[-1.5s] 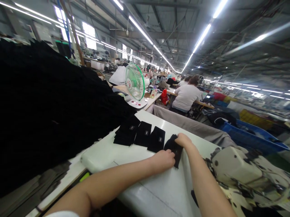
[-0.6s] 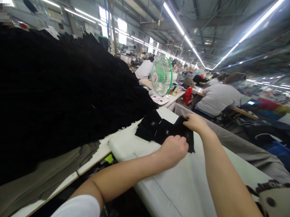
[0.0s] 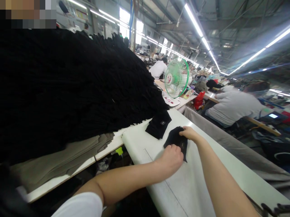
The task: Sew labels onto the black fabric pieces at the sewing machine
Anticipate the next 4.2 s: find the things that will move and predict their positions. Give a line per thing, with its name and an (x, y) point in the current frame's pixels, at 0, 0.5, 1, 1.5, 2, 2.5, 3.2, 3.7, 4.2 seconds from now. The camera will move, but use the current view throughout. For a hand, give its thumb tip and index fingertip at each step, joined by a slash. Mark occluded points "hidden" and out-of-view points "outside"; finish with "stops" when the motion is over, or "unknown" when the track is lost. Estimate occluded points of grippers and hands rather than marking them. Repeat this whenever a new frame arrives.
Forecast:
bundle of black labelled fabric pieces: (177, 141) (180, 156) (180, 160) (180, 159) (180, 159) (181, 159) (177, 147) (161, 127) (162, 135)
left hand: (179, 160)/(177, 157) (161, 145)/(164, 138) (148, 132)/(155, 124) (153, 127)/(155, 127) (155, 136)/(155, 130) (154, 135)/(157, 128) (170, 149)/(172, 140) (155, 128)/(154, 122) (160, 137)/(159, 122)
right hand: (177, 131)/(178, 131) (186, 146)/(186, 145) (187, 150)/(188, 149) (188, 151)/(190, 149) (188, 151)/(190, 149) (189, 151)/(191, 149) (187, 133)/(188, 131) (163, 114)/(164, 116) (169, 126)/(170, 124)

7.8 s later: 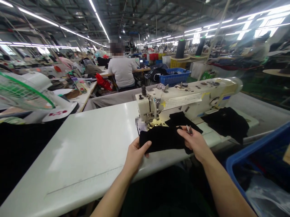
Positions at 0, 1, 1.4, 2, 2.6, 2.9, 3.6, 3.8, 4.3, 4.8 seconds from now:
black labelled fabric piece: (164, 139) (154, 137) (138, 155) (139, 151) (147, 152) (147, 149) (148, 147) (148, 146) (148, 146) (147, 142)
left hand: (152, 141)/(150, 140) (133, 137)/(133, 134) (128, 139)/(128, 135) (134, 132)/(134, 131) (148, 130)/(148, 131) (147, 131)/(149, 131) (147, 130)/(149, 130) (147, 131)/(149, 129) (146, 131)/(149, 129) (151, 155)/(157, 148)
right hand: (178, 129)/(178, 130) (174, 136)/(172, 134) (158, 154)/(158, 155) (154, 154)/(157, 153) (162, 167)/(156, 162) (164, 163)/(157, 161) (164, 160)/(158, 160) (164, 160)/(158, 160) (165, 161)/(158, 160) (168, 165)/(157, 158)

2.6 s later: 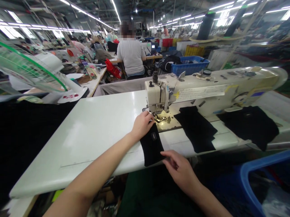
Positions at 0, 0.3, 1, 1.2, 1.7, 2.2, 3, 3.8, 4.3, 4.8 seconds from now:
black labelled fabric piece: (152, 143) (153, 140) (153, 139) (153, 138) (154, 137) (153, 134) (151, 123) (146, 111) (145, 109) (142, 111)
black labelled fabric piece: hidden hidden hidden hidden hidden hidden hidden hidden (195, 127) (193, 120)
left hand: (154, 122)/(154, 122) (153, 122)/(155, 122) (153, 121)/(155, 121) (153, 122)/(155, 121) (152, 123)/(156, 121) (155, 147)/(162, 141) (154, 134)/(159, 129) (150, 124)/(155, 123) (150, 121)/(155, 119) (148, 123)/(151, 119)
right hand: (166, 160)/(160, 155) (169, 157)/(161, 154) (169, 155)/(163, 153) (169, 155)/(163, 153) (169, 155)/(162, 153) (173, 160)/(162, 151) (166, 144)/(159, 140) (159, 127)/(156, 125) (166, 136)/(161, 134) (186, 128)/(189, 126)

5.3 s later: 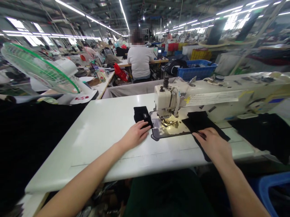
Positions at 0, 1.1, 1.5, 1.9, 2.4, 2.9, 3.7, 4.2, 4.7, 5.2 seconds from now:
black labelled fabric piece: (143, 117) (116, 116) stops
black labelled fabric piece: (204, 128) (191, 154) (181, 165) (178, 164) (176, 150) (160, 149) (161, 143) (161, 143) (161, 141) (162, 136)
left hand: (148, 133)/(152, 128) (177, 135)/(180, 128) (178, 151)/(178, 150) (177, 150)/(176, 152) (155, 136)/(157, 135) (160, 125)/(160, 126) (160, 125)/(162, 124) (161, 125)/(162, 125) (159, 125)/(161, 123) (166, 166)/(172, 159)
right hand: (196, 132)/(198, 134) (202, 151)/(201, 160) (182, 151)/(179, 143) (180, 150)/(178, 147) (200, 146)/(201, 148) (175, 166)/(168, 160) (176, 160)/(170, 158) (177, 159)/(170, 157) (178, 160)/(169, 157) (181, 165)/(169, 155)

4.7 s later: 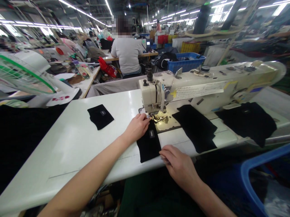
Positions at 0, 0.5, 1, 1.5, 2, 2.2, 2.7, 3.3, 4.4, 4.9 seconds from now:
black labelled fabric piece: (149, 141) (148, 136) (148, 130) (146, 122) (143, 117) (141, 114) (140, 111) (137, 111) (84, 119) (84, 119)
black labelled fabric piece: hidden hidden hidden hidden hidden hidden (195, 126) (193, 125) (160, 152) (149, 157)
left hand: (148, 123)/(150, 120) (155, 166)/(162, 157) (156, 157)/(161, 150) (154, 145)/(157, 138) (152, 133)/(154, 128) (151, 129)/(153, 125) (150, 125)/(152, 121) (147, 125)/(149, 119) (160, 141)/(160, 138) (147, 130)/(145, 128)
right hand: (168, 158)/(159, 155) (170, 162)/(159, 153) (167, 152)/(159, 149) (162, 138)/(155, 136) (161, 134)/(155, 131) (162, 135)/(156, 133) (166, 140)/(158, 135) (198, 129)/(196, 128) (182, 139)/(176, 133) (164, 158)/(166, 167)

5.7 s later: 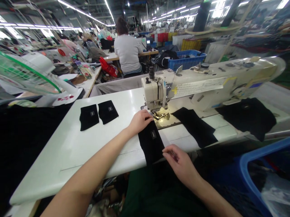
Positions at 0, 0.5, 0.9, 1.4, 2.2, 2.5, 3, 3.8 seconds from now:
black labelled fabric piece: (151, 142) (152, 139) (152, 137) (152, 136) (151, 130) (150, 125) (148, 118) (143, 109)
left hand: (153, 118)/(152, 119) (153, 120)/(154, 121) (153, 119)/(154, 119) (154, 120)/(155, 118) (159, 141)/(161, 134) (158, 137)/(161, 131) (157, 132)/(158, 131) (153, 121)/(155, 120)
right hand: (165, 154)/(163, 153) (168, 153)/(162, 151) (167, 151)/(163, 151) (168, 150)/(163, 151) (170, 152)/(162, 149) (168, 147)/(161, 144) (161, 134)/(158, 133) (160, 129)/(156, 126)

